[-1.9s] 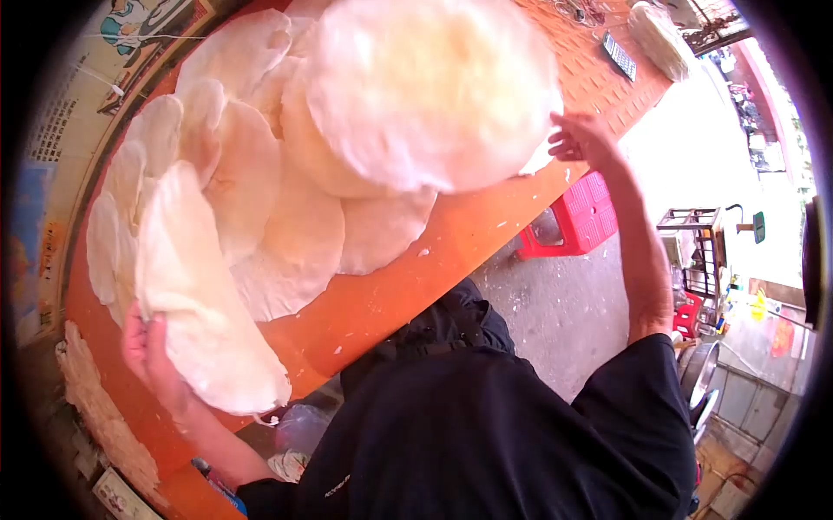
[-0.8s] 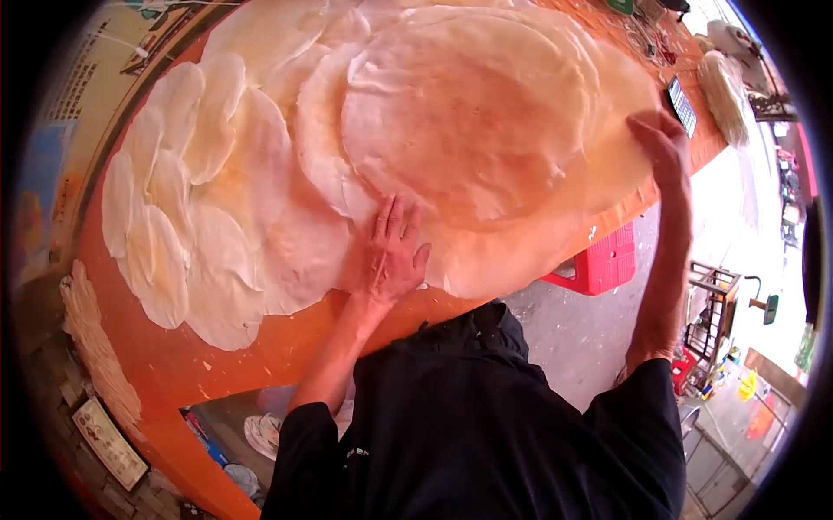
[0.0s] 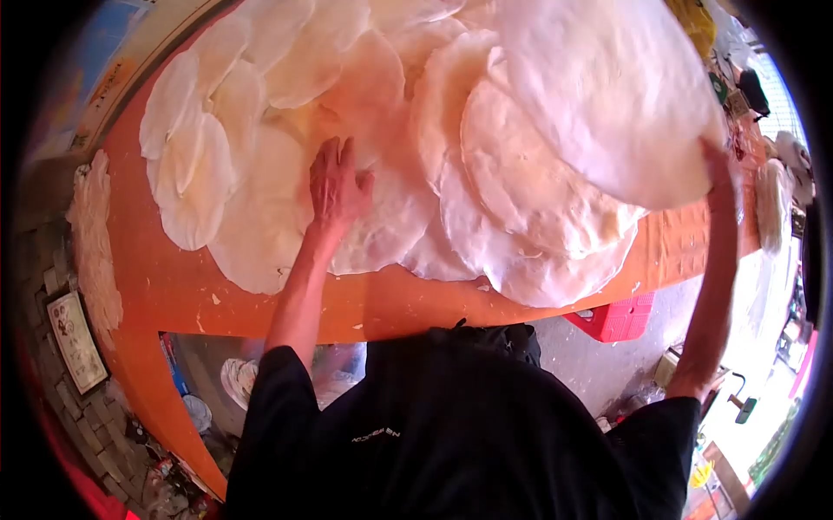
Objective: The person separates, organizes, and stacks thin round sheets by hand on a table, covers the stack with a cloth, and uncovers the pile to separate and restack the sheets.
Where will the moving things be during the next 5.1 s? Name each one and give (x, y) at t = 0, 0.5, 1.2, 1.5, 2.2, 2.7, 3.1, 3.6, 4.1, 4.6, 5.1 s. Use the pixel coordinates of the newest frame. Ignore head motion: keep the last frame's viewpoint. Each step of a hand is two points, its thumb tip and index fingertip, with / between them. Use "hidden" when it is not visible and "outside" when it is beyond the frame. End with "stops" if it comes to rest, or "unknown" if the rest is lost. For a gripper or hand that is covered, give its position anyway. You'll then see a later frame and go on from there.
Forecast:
thin round white sheet: (605, 91) (582, 113) (582, 113) hidden hidden hidden hidden hidden hidden hidden hidden
thin round white sheet: (364, 97) (338, 87) (341, 115) (420, 93) (568, 111) hidden hidden hidden hidden hidden hidden
thin round white sheet: (260, 214) (260, 214) (260, 214) (264, 196) (451, 187) (596, 135) (587, 129) (587, 129) hidden hidden hidden
thin round white sheet: (384, 208) (384, 208) (384, 208) (384, 208) (384, 208) (349, 179) (337, 191) (348, 186) (583, 88) (583, 88) hidden
thin round white sheet: hidden hidden hidden hidden hidden hidden hidden (306, 37) (331, 22) (268, 32) outside
thin round white sheet: hidden hidden hidden hidden hidden hidden hidden hidden outside outside (603, 94)
left hand: (368, 169)/(356, 142) (311, 143)/(306, 142) (317, 231)/(290, 202) (272, 234)/(268, 227) (457, 249)/(444, 215) (285, 231)/(261, 220) (269, 239)/(261, 223) (230, 214)/(211, 207) (341, 61)/(330, 48) (236, 83)/(232, 72) (252, 34)/(251, 12)
right hand: (702, 139)/(699, 138) (587, 177)/(582, 170) (367, 75)/(391, 80) (505, 27)/(506, 34) (530, 182)/(521, 169) (667, 131)/(685, 118) (397, 126)/(403, 102) (357, 124)/(372, 122) (664, 99)/(693, 96) outside/(421, 19) (691, 161)/(684, 166)

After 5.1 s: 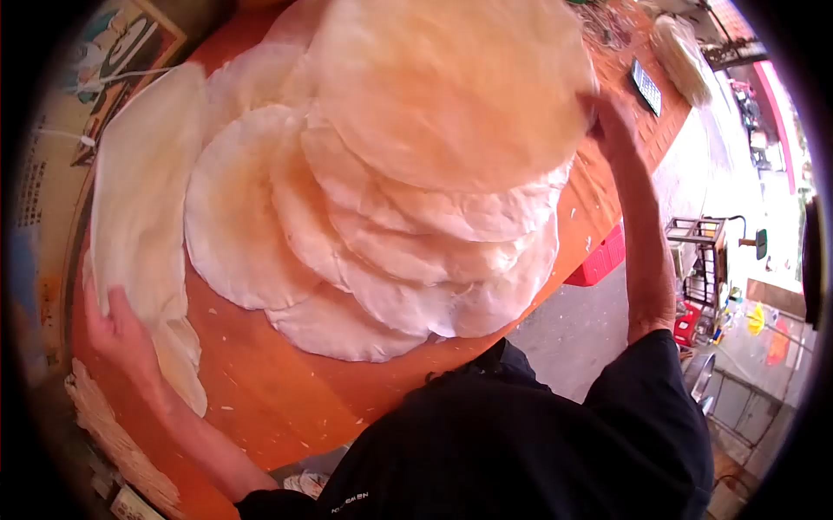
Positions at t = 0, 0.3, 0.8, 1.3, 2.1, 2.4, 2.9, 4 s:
thin round white sheet: (143, 195) (475, 83) (489, 174) (489, 174) hidden hidden hidden hidden
thin round white sheet: (241, 214) (241, 214) (241, 214) (240, 217) (186, 322) (187, 233) (417, 200) (385, 244)
thin round white sheet: hidden hidden (487, 301) (470, 312) (552, 245) hidden hidden hidden
thin round white sheet: hidden hidden hidden hidden hidden (441, 210) (690, 254) (502, 162)
thin round white sheet: (338, 328) (338, 328) (338, 328) (338, 328) (338, 328) (338, 328) (338, 328) (313, 316)
left hand: (113, 283)/(100, 260) (420, 170)/(443, 136) (358, 284)/(339, 255) (227, 280)/(226, 281) (113, 358)/(104, 327) unknown
right hand: (578, 94)/(574, 103) (587, 154)/(583, 160) (563, 205)/(579, 187) (551, 280)/(549, 284) (681, 207)/(663, 184) (514, 262)/(509, 269) (724, 260)/(714, 249) (585, 221)/(595, 211)

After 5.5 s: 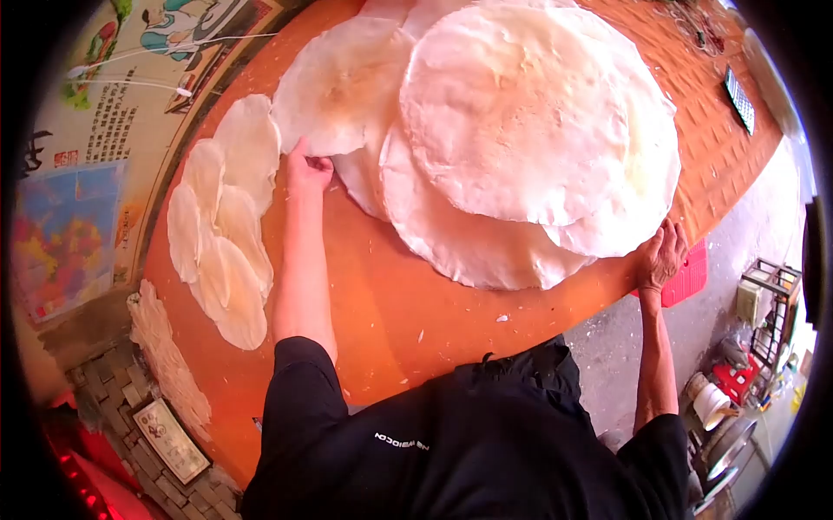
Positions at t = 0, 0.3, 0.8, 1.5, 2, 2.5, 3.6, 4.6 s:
thin round white sheet: (338, 84) (321, 61) (498, 100) (492, 158) (492, 158) hidden hidden hidden
thin round white sheet: (362, 175) (362, 175) (353, 136) (349, 118) (261, 49) (480, 164) (501, 202) (501, 202)
left hand: (306, 138)/(309, 139) (253, 39)/(244, 34) (367, 100)/(370, 88) (337, 126)/(337, 116) outside (385, 196)/(384, 190) (345, 200)/(319, 191) unknown
right hand: (660, 231)/(669, 220) (660, 231)/(669, 220) (657, 231)/(669, 219) (658, 231)/(669, 219) (658, 233)/(670, 221) (661, 232)/(670, 221) outside unknown

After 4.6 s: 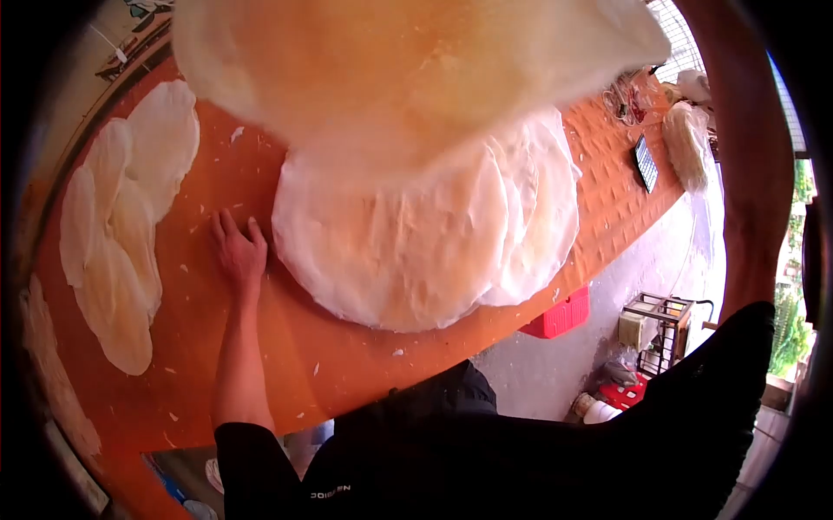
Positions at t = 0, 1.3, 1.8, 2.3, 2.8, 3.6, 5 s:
thin round white sheet: hidden (528, 53) (568, 78) (452, 144) (452, 144) (452, 144) hidden
thin round white sheet: hidden hidden hidden hidden (126, 253) (126, 253) (389, 273)

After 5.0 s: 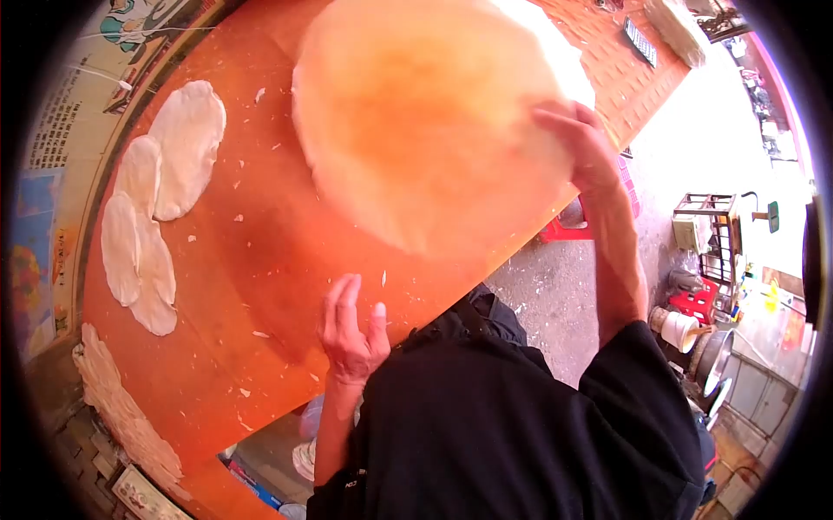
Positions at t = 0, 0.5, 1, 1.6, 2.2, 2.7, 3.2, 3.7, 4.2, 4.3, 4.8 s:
thin round white sheet: (429, 123) (460, 90) (460, 90) (460, 90) (460, 90) hidden hidden hidden hidden hidden hidden
thin round white sheet: (141, 172) (141, 172) (131, 191) (145, 196) (233, 241) (246, 232) (225, 192) (448, 89) hidden hidden hidden
thin round white sheet: (186, 146) (186, 146) (186, 146) (186, 146) (196, 133) (390, 49) (390, 49) hidden hidden hidden hidden
thin round white sheet: (120, 247) (120, 247) (120, 247) (120, 247) (120, 247) (120, 247) (120, 247) (215, 261) (288, 197) (343, 149) (429, 88)
thin round white sheet: (154, 286) (154, 286) (154, 286) (154, 286) (154, 286) (154, 286) (154, 286) (154, 286) (154, 286) (154, 286) (255, 318)
left hand: (379, 305)/(354, 279) (285, 269)/(268, 254) (162, 224)/(149, 226) (150, 264)/(148, 256) (242, 342)/(236, 327) (278, 330)/(270, 316) (262, 311)/(237, 295) (246, 312)/(241, 303) (317, 339)/(289, 320) (315, 339)/(286, 322) (334, 344)/(307, 325)
right hand: (532, 118)/(521, 112) (483, 141)/(505, 103) (485, 145)/(500, 112) (248, 134)/(255, 143) (211, 71)/(220, 69) (384, 130)/(386, 147) (268, 181)/(263, 168) (447, 114)/(467, 110) (322, 149)/(324, 141) (431, 69)/(428, 60) (289, 288)/(301, 265)

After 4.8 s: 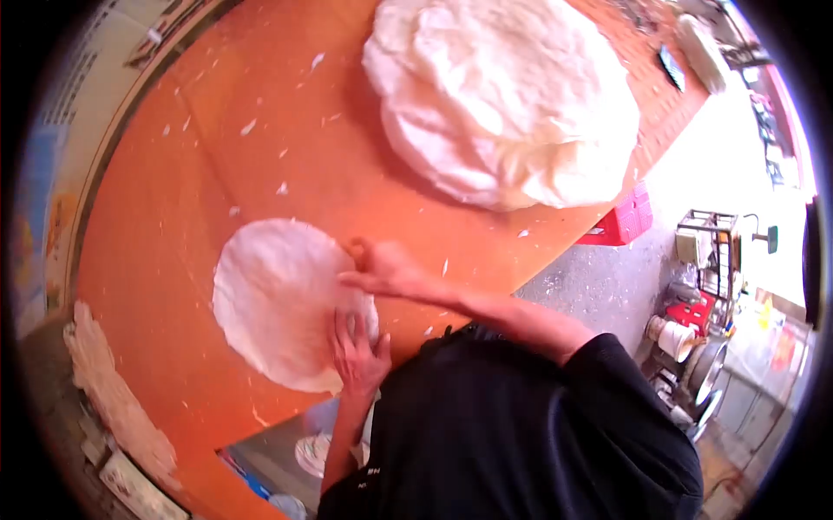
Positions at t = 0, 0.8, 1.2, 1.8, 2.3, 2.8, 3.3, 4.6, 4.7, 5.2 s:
yellow patterned cloth: outside outside outside outside outside outside hidden (707, 78) (688, 77) (694, 88)
thin round white sheet: (293, 303) (541, 64) (528, 76) stops
left hand: (386, 334)/(359, 313) (396, 293)/(368, 264) (447, 199)/(419, 168) (544, 105)/(518, 75) (372, 154)/(342, 143) (374, 150)/(343, 136) (373, 155)/(343, 143) (576, 96)/(571, 92) (585, 105)/(579, 102) (623, 96)/(620, 72)
right hand: (349, 271)/(360, 246) (603, 123)/(592, 139) (606, 65)/(622, 47) (568, 48)/(577, 26) outside outside unknown

